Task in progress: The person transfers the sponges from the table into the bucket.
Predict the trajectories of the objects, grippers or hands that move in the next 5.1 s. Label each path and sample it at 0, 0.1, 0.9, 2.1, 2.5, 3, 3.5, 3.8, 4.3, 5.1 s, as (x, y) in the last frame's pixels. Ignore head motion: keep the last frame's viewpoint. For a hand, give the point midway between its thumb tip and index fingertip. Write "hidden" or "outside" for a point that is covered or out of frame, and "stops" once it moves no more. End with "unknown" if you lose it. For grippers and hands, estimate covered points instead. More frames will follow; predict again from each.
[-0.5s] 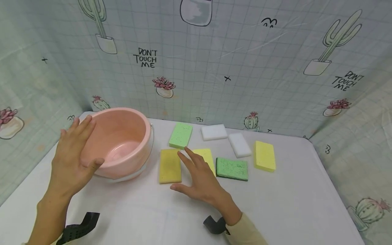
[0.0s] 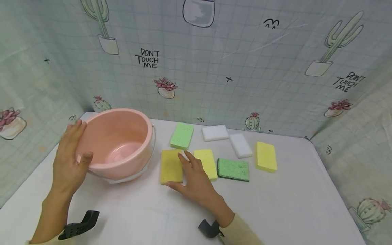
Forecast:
dark yellow sponge: (171, 167) (171, 167) (171, 166) (171, 163) (175, 147) (161, 129) (133, 127) (122, 129) (111, 133) (108, 136)
left hand: (86, 137) (81, 136) stops
right hand: (171, 170) (170, 171) (172, 170) (172, 168) (179, 155) (169, 139) (144, 136) (132, 135) (120, 136) (116, 138)

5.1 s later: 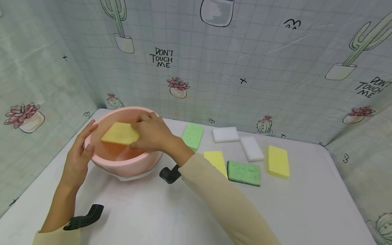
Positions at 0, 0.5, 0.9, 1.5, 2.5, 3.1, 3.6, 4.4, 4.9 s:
dark yellow sponge: (121, 134) (122, 134) (122, 134) (134, 155) stops
light yellow sponge: (216, 164) (216, 164) (216, 164) (216, 164) (216, 164) (216, 164) (216, 164) (215, 169) (210, 170)
right hand: (129, 137) (130, 136) (129, 136) (133, 128) (174, 136) (195, 148) (210, 157) (219, 161) (216, 164)

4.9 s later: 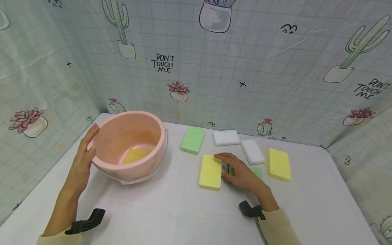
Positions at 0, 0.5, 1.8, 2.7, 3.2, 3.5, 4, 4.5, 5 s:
light yellow sponge: (211, 171) (208, 173) (205, 182) (206, 181) (206, 178) (204, 174) (198, 161) (187, 146) (165, 135)
right hand: (217, 166) (214, 169) (212, 180) (213, 180) (213, 177) (211, 174) (207, 163) (196, 149) (177, 138)

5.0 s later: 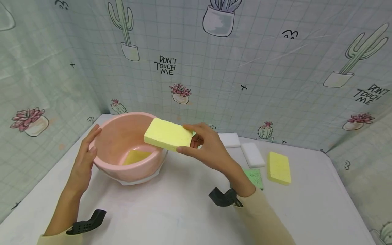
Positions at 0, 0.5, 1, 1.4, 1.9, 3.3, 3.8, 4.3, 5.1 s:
light yellow sponge: (168, 135) (143, 135) (132, 136) (125, 138) (121, 139) (133, 158) stops
right hand: (179, 139) (154, 136) (141, 134) (133, 138) (128, 137) (133, 133) (139, 135) (159, 136) (180, 145)

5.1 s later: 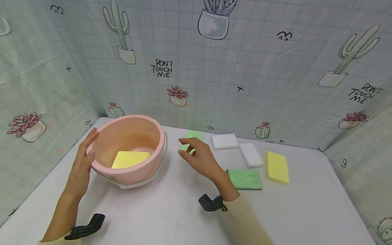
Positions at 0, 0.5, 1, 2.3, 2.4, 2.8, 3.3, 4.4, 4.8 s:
light green sponge: (192, 140) (192, 140) (192, 140) (192, 141) (193, 141) (193, 142) (193, 142) (191, 147) (191, 152)
right hand: (177, 147) (183, 149) (185, 147) (186, 144) (186, 144) (186, 143) (187, 143) (186, 150) (186, 156)

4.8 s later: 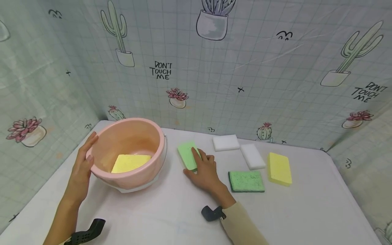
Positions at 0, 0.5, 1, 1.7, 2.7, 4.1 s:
light green sponge: (190, 156) (189, 166) (191, 168) (191, 170) (196, 157) (147, 137)
right hand: (187, 158) (190, 169) (197, 174) (198, 174) (203, 161) (158, 141)

